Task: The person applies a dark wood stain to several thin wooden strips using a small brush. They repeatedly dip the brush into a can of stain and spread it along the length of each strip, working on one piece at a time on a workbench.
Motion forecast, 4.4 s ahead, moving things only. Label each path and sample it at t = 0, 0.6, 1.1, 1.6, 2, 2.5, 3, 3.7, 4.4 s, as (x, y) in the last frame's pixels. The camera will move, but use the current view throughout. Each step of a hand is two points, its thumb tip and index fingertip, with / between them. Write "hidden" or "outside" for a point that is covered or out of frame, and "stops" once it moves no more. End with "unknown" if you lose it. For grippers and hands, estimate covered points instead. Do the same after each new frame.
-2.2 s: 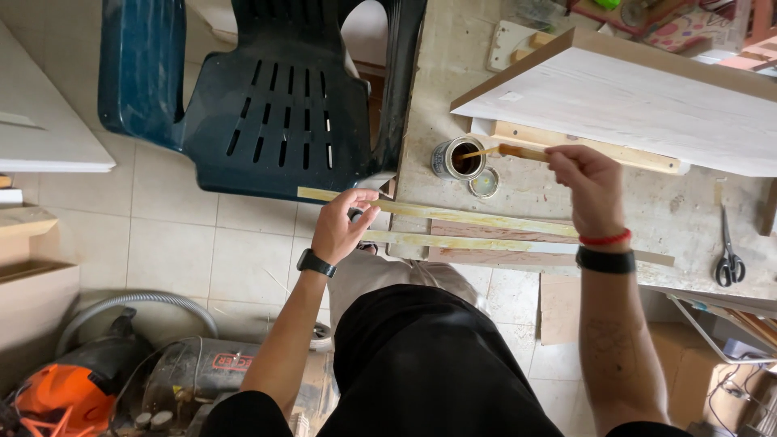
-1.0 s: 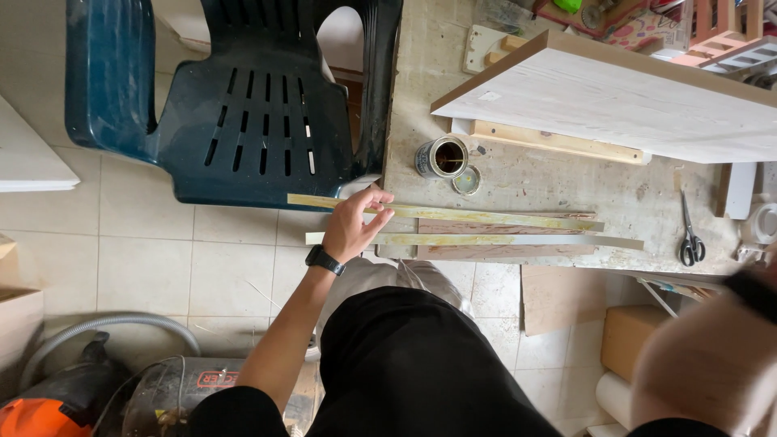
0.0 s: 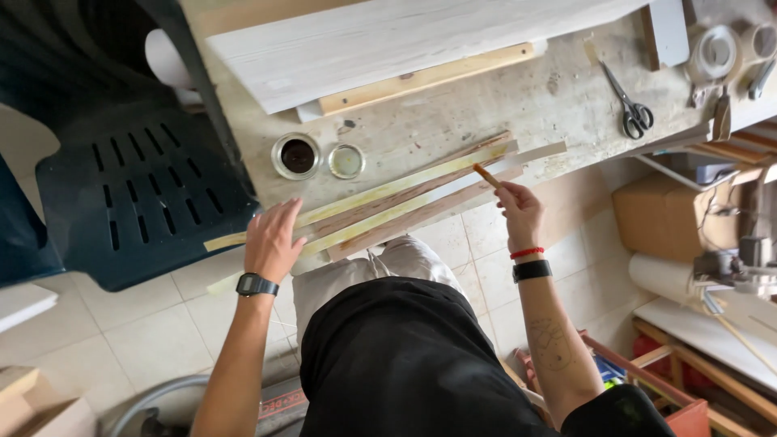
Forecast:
small wooden-handled brush: (490, 178) (516, 160) (510, 164) (509, 163) (518, 159) (514, 160) (507, 161) (498, 162) (508, 161)
shorter thin pale strip: (367, 198) (403, 185) stops
left hand: (301, 238)/(300, 199) (311, 232)/(311, 205) stops
right hand: (498, 190)/(500, 183) (529, 165)/(527, 160) (525, 168)/(521, 164) (521, 169)/(519, 166) (522, 171)/(520, 169) (520, 173)/(522, 174) (510, 175)/(512, 178) stops

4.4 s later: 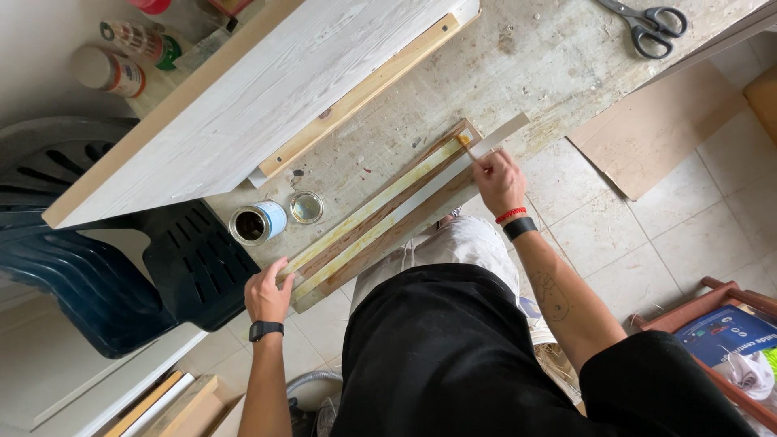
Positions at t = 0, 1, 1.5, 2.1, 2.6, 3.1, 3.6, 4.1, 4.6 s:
small wooden-handled brush: (471, 153) (508, 128) (423, 219) (413, 219) (402, 223) (404, 224) (399, 229) (402, 228) (399, 234)
longer thin pale strip: (384, 223) (384, 223) (384, 223) (384, 223) (400, 216) (396, 218) (392, 224) stops
left hand: (292, 275)/(286, 258) (294, 278)/(283, 259) (292, 286)/(280, 265) (266, 292)/(254, 277) (309, 298)/(302, 277) (306, 297)/(297, 279) (300, 299)/(299, 283) stops
right hand: (475, 168)/(481, 171) (518, 143)/(517, 151) (431, 222)/(434, 218) (421, 221)/(425, 216) (413, 228)/(413, 227) (416, 230)/(417, 229) (415, 234)/(410, 233) (412, 238)/(409, 239) (407, 244)/(406, 244)

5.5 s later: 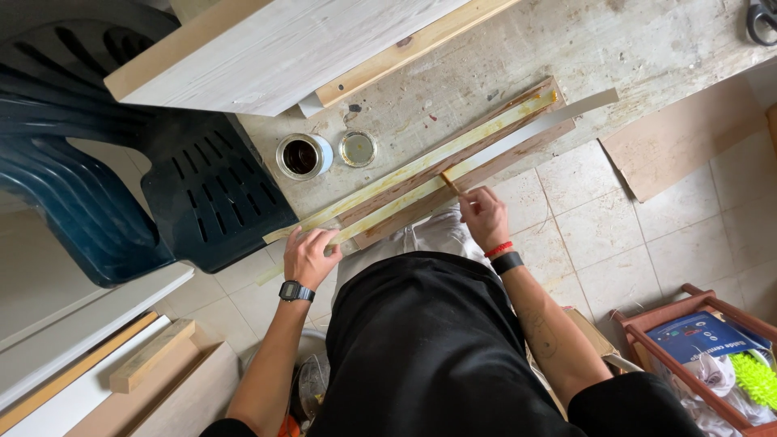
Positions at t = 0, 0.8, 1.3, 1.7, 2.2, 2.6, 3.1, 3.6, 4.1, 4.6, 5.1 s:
small wooden-handled brush: (454, 187) (497, 167) (516, 158) (509, 164) (553, 115) (568, 108) (562, 112) (551, 113) (553, 122) (567, 109) (565, 108)
left hand: (335, 247)/(337, 233) (334, 247)/(337, 232) (334, 247)/(338, 233) (334, 247)/(338, 233) (339, 250)/(337, 232) (338, 250)/(336, 227) (336, 250)/(323, 229) (311, 260)/(296, 240) (338, 222)/(328, 192) (338, 224)/(335, 207) (341, 224)/(339, 208)
right hand: (470, 196)/(469, 198) (508, 178)/(508, 176) (519, 175)/(515, 176) (517, 179)/(513, 182) (564, 125)/(563, 124) (574, 121)/(575, 120) (576, 120)/(574, 118) (568, 123)/(565, 121) (565, 128)/(564, 126) (571, 120)/(573, 118) (568, 121)/(569, 118)

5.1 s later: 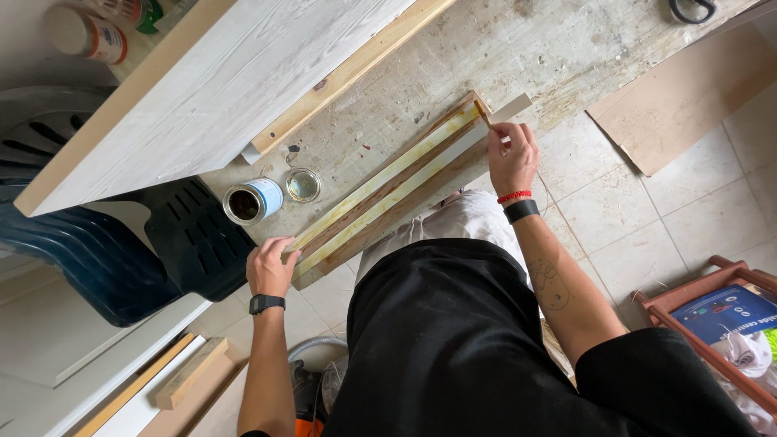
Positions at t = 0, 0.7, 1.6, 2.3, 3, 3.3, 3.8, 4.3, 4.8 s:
small wooden-handled brush: (487, 119) (483, 118) (477, 123) (471, 130) (454, 140) (442, 144) (457, 137) (466, 146) (447, 154)
right hand: (492, 132)/(493, 129) (489, 132)/(489, 134) (484, 136)/(485, 140) (480, 134)/(481, 145) (468, 143)/(472, 153) (455, 145)/(460, 154) (464, 145)/(468, 156) (476, 160)/(473, 155) (458, 163)/(456, 159)

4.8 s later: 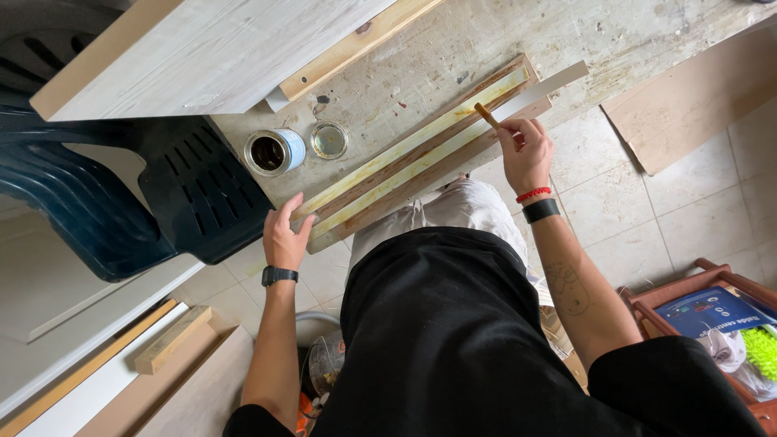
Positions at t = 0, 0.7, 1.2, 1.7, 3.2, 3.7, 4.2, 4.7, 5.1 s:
small wooden-handled brush: (490, 119) (474, 122) (494, 109) (510, 100) (513, 114) (522, 109) (518, 117) (518, 122) (495, 135)
left hand: (315, 216)/(302, 194) (312, 216)/(303, 187) (313, 217)/(305, 188) (314, 219)/(304, 188) (314, 223)/(310, 195) (317, 226)/(306, 194) (347, 230)/(324, 206) (340, 234)/(325, 215) (340, 233)/(324, 211)
right hand: (501, 130)/(500, 126) (487, 126)/(487, 124) (506, 110)/(505, 109) (523, 102)/(523, 102) (517, 126)/(517, 129) (534, 119)/(530, 128) (544, 117)/(540, 117) (527, 132)/(530, 128) (508, 144)/(510, 145)

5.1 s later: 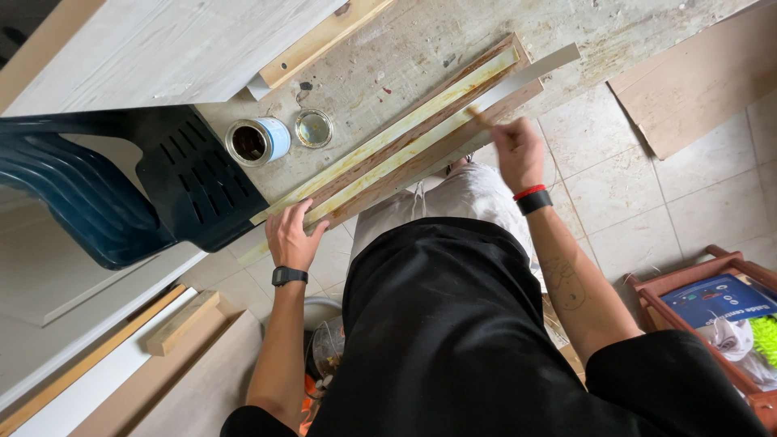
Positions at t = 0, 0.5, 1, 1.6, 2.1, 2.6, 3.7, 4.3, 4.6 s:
small wooden-handled brush: (483, 120) (493, 112) (485, 101) (515, 100) (491, 120) (512, 110) (489, 64) (478, 61) (526, 82)
right hand: (497, 130)/(499, 131) (503, 125)/(505, 124) (495, 113)/(497, 119) (524, 115)/(521, 116) (502, 131)/(505, 130) (519, 121)/(518, 126) (506, 56)/(503, 61) (494, 58)/(493, 64) (538, 87)/(535, 88)

